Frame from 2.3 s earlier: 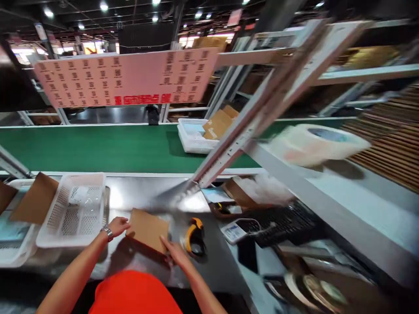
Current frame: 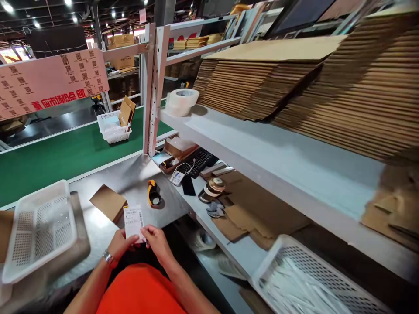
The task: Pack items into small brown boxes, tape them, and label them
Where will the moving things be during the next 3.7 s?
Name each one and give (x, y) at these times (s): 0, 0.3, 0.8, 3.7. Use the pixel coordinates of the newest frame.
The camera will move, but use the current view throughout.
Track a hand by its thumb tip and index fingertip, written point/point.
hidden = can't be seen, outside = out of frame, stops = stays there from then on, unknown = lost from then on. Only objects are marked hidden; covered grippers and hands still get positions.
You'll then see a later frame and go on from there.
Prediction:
white shipping label: (134, 222) (133, 227) (140, 234) (112, 202)
left hand: (136, 230)/(136, 232) (144, 237)/(142, 238) (153, 245)/(150, 247) (92, 228)/(94, 230)
right hand: (140, 226)/(141, 236) (149, 236)/(145, 243) (158, 250)/(154, 252) (117, 195)/(118, 195)

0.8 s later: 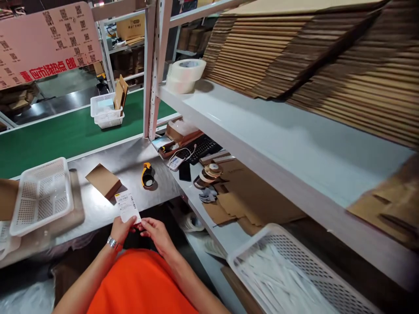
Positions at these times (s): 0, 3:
white shipping label: (127, 207) (108, 180)
left hand: (137, 216)/(136, 218) (87, 199)/(89, 200)
right hand: (140, 220)/(138, 222) (113, 173)/(114, 173)

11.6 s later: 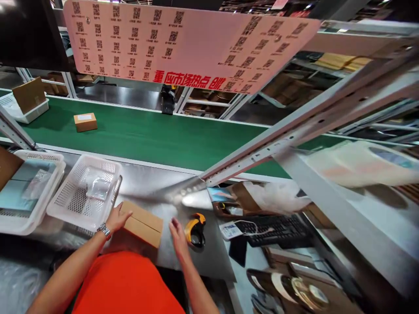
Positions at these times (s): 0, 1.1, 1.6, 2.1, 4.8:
yellow tape dispenser: (196, 230) (159, 224) (158, 225) (159, 232) (197, 229)
small brown cardboard box: hidden hidden (147, 236) (145, 228) (153, 221)
right hand: (171, 224)/(172, 219) (172, 222)/(164, 217) (169, 225)/(163, 219) (158, 240)/(160, 229) (172, 216)/(171, 214)

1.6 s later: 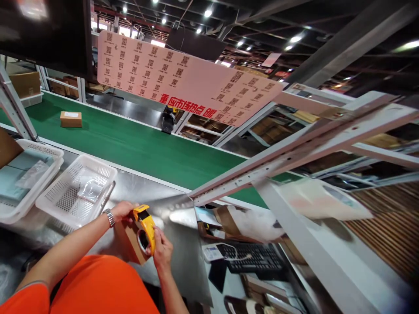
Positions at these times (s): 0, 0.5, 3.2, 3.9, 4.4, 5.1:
yellow tape dispenser: (145, 229) (144, 236) (179, 242) stops
small brown cardboard box: (132, 237) (131, 232) (139, 226) (135, 221) (141, 226) (136, 224)
pink item in clear plastic bag: (90, 188) (90, 188) (91, 189) (100, 181) (142, 210) (143, 217)
left hand: (142, 202)/(137, 215) (123, 198)/(120, 205) (103, 193)/(103, 189) (97, 180)/(92, 176) (130, 200)/(129, 193) (121, 213)/(124, 202)
right hand: (155, 229)/(149, 226) (142, 242)/(145, 234) (158, 225)/(157, 224) (155, 221)/(153, 221) (175, 224)/(163, 214) (154, 220)/(150, 213)

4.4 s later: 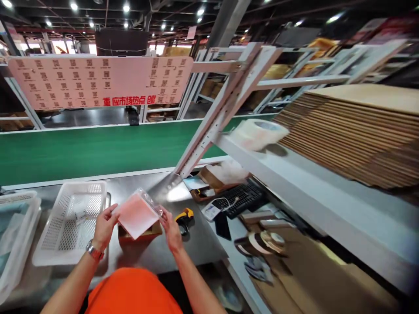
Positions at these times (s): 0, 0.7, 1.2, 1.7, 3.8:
pink item in clear plastic bag: (137, 214) (140, 219) (134, 228) (132, 230) (140, 230)
left hand: (119, 211)/(118, 204) (120, 227)/(118, 214) (120, 228)/(120, 212) (120, 227)/(122, 212) (135, 238)/(130, 222)
right hand: (167, 212)/(157, 207) (150, 217)/(144, 212) (140, 224)/(137, 225) (134, 225)/(134, 228) (148, 224)/(150, 219)

